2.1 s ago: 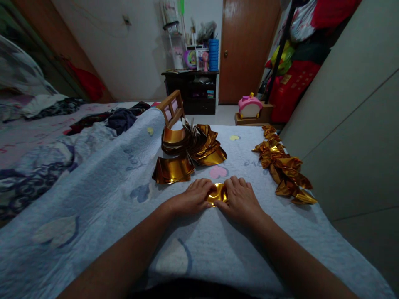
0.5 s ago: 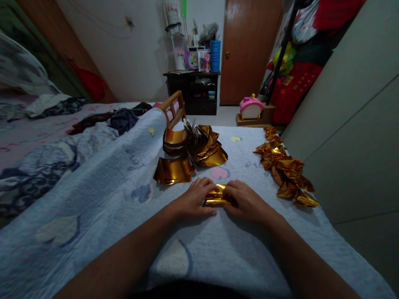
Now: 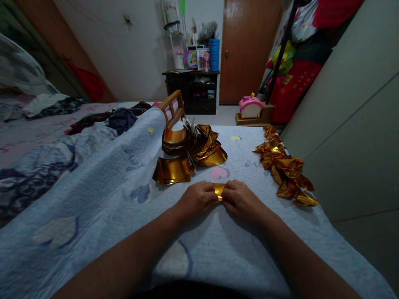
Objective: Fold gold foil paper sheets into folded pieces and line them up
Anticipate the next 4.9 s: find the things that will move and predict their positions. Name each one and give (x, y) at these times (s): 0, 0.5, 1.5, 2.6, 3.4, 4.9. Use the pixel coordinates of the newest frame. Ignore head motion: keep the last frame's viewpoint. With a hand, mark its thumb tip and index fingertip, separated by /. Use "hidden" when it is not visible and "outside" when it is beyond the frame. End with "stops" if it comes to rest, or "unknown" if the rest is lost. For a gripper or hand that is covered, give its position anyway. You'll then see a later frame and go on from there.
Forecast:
left hand: (221, 201)/(218, 202) (214, 204)/(213, 204) (212, 196)/(208, 198) (212, 192)/(208, 197) (217, 200)/(218, 198) (208, 209)/(210, 212)

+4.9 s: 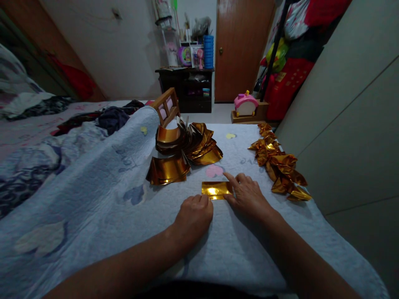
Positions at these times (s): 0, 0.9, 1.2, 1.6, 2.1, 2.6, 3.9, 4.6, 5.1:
gold foil paper sheet: (217, 190) (216, 190) (216, 189) (215, 189) (219, 189) (224, 188) (224, 188) (228, 200) (227, 200)
left hand: (204, 208)/(206, 210) (211, 200)/(209, 197) (210, 197)/(209, 194) (214, 195)/(211, 196) (209, 190)/(212, 193) (211, 188)/(211, 192) (214, 190)/(214, 188) (215, 185)/(217, 189) (216, 193)/(217, 186)
right hand: (226, 194)/(223, 174) (222, 197)/(220, 195) (221, 194)/(221, 196) (214, 195)/(215, 196) (228, 187)/(226, 190) (235, 174)/(232, 170) (234, 182)/(229, 173) (237, 181)/(235, 182) (234, 184)/(233, 184)

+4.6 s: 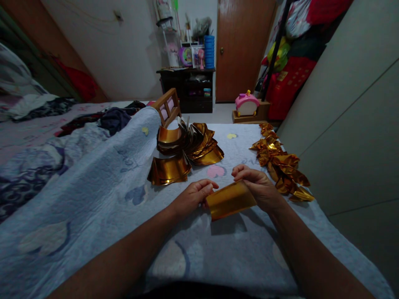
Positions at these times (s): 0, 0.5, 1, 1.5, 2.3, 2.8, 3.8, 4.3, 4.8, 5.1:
gold foil paper sheet: (229, 200) (229, 201) (223, 203) (221, 201) (221, 188) (216, 194) (218, 186) (217, 186) (216, 186) (216, 182)
left hand: (216, 185)/(219, 189) (218, 193)/(218, 186) (212, 185)/(220, 187) (218, 197)/(226, 187) (213, 201)/(221, 188) (215, 188)/(213, 192) (208, 184)/(211, 187) (207, 186)/(212, 182) (208, 184)/(210, 180) (210, 185)/(210, 178)
right hand: (239, 181)/(237, 182) (235, 184)/(234, 184) (229, 190)/(229, 176) (222, 191)/(224, 169) (227, 191)/(225, 187) (225, 196)/(225, 192) (227, 182)/(231, 164) (229, 180)/(231, 178) (229, 187)/(226, 180) (224, 201)/(222, 189)

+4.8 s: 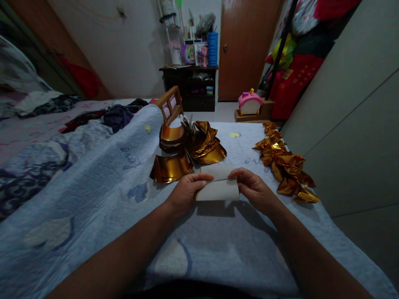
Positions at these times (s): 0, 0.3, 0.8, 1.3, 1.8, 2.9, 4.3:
gold foil paper sheet: (219, 185) (219, 181) (218, 174) (220, 174) (221, 175) (222, 177) (220, 179)
left hand: (211, 183)/(213, 179) (213, 184)/(213, 177) (214, 185)/(216, 177) (218, 187)/(217, 179) (216, 185)/(216, 180) (217, 184)/(211, 185) (215, 183)/(203, 163)
right hand: (233, 187)/(229, 179) (227, 201)/(225, 189) (228, 185)/(229, 187) (228, 181)/(235, 177) (228, 180)/(227, 177) (230, 179)/(226, 181) (226, 184)/(222, 181)

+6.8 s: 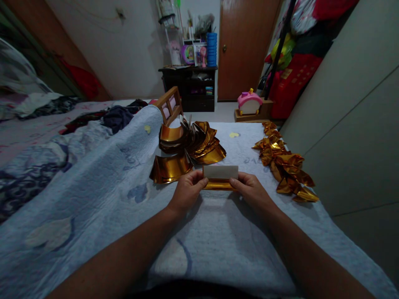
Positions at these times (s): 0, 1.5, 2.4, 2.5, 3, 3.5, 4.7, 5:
gold foil paper sheet: (220, 178) (217, 186) (218, 186) (218, 186) (221, 185) (220, 186) stops
left hand: (210, 179)/(211, 179) (211, 188)/(215, 191) (209, 192)/(214, 191) (209, 192)/(214, 191) (208, 193)/(214, 191) (214, 198)/(214, 192) (211, 185)/(216, 187) (209, 186)/(213, 187)
right hand: (229, 180)/(222, 180) (225, 186)/(222, 190) (220, 190)/(225, 179) (224, 191)/(227, 176) (237, 190)/(237, 172) (230, 197)/(229, 192) (224, 198)/(222, 201) (227, 203)/(222, 205)

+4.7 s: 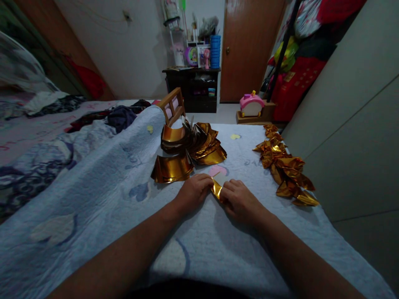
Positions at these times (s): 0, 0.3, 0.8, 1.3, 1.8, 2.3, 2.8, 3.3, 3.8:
left hand: (211, 186)/(216, 188) (209, 187)/(213, 188) (220, 204)/(220, 201) (220, 197)/(218, 201) (220, 199)/(218, 201) (219, 199)/(218, 200) stops

